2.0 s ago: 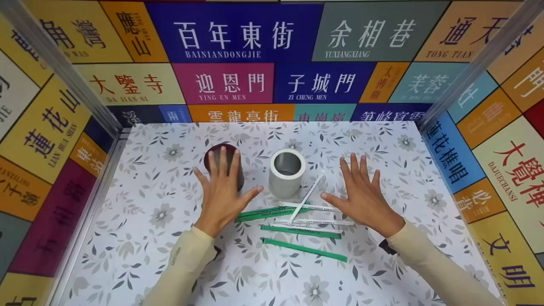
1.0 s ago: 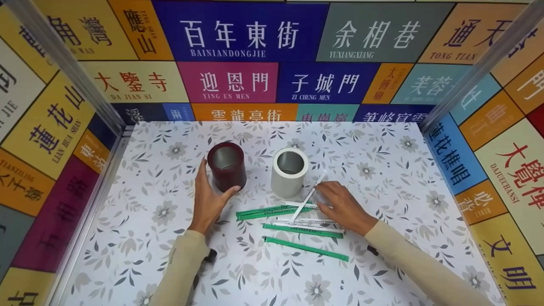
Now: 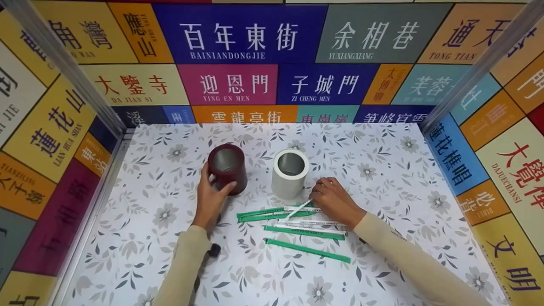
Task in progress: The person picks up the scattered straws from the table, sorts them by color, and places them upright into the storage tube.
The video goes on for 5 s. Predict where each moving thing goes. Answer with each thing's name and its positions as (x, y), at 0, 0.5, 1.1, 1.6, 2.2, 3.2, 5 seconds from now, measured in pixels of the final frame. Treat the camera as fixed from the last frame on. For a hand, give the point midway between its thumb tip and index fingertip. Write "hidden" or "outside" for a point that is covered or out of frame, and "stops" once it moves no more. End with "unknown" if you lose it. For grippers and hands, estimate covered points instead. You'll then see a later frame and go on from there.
white wrapped straw: (308, 202) (298, 203) (277, 193) (258, 164) (238, 134) (216, 155) (216, 155)
right hand: (317, 193) (306, 200) (284, 194) (264, 165) (243, 136) (248, 155) (330, 210)

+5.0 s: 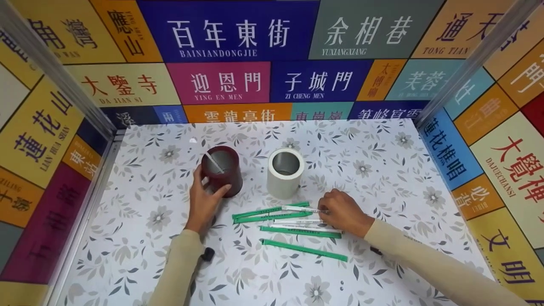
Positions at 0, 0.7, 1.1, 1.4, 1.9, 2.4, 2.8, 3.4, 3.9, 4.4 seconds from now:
white wrapped straw: (313, 209) (297, 208) (265, 201) (246, 178) (223, 148) (215, 145) (208, 160) stops
right hand: (326, 208) (306, 205) (277, 199) (260, 181) (235, 152) (222, 144) (235, 158) (275, 182) (305, 205) (316, 216)

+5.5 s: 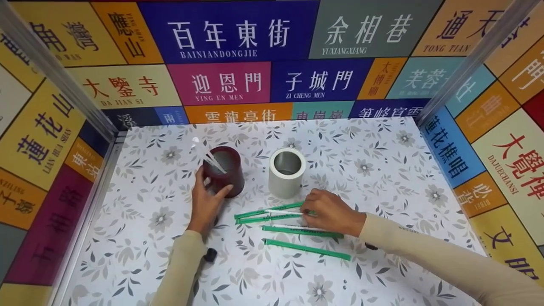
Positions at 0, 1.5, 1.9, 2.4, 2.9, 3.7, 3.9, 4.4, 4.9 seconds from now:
white wrapped straw: (299, 213) (224, 146) (213, 138) (216, 147) (208, 165) stops
right hand: (308, 211) (236, 150) (224, 142) (225, 148) (237, 160) (280, 205) (294, 214) (311, 224) (314, 227)

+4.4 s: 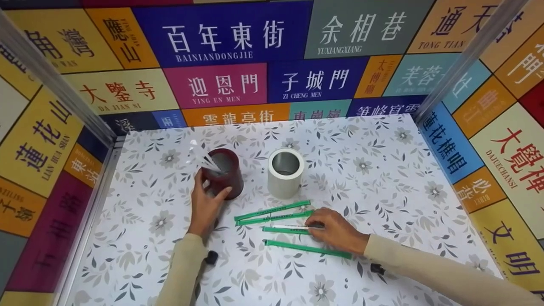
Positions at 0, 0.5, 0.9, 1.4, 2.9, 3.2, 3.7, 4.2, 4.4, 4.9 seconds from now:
white wrapped straw: (310, 228) (310, 228) (303, 226) (282, 213) (213, 140) (216, 145) (210, 168) stops
right hand: (311, 224) (314, 226) (310, 223) (290, 210) (223, 143) (222, 148) (234, 157) (256, 186) (269, 196) (300, 219)

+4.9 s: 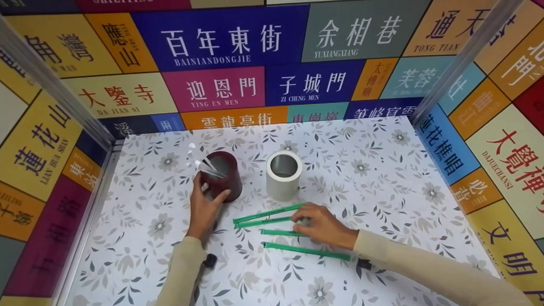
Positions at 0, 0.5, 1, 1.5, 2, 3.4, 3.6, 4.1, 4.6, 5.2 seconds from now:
green wrapped straw: (300, 234) (302, 233) (304, 235) (303, 234) (288, 200) (275, 156) stops
right hand: (298, 221) (308, 230) (312, 230) (315, 228) (299, 199) (297, 170) (298, 183) (298, 220) (302, 239) (309, 245)

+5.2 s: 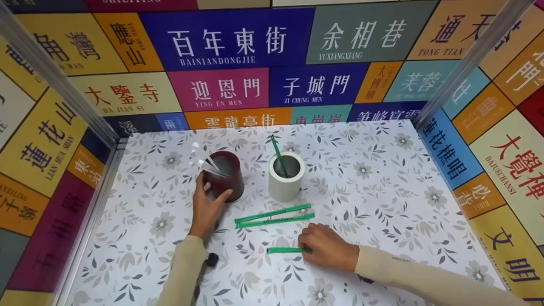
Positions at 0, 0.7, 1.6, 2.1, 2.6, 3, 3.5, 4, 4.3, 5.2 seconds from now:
green wrapped straw: (306, 250) (291, 207) (278, 138) (283, 154) (270, 165) stops
green wrapped straw: (276, 221) (276, 221) (276, 221) (276, 221) (276, 221) (276, 221) (276, 221) (276, 221) (277, 223) (272, 192)
right hand: (310, 246) (298, 205) (284, 137) (292, 156) (289, 185) (283, 209) (282, 214) (281, 217) (282, 219) (281, 191)

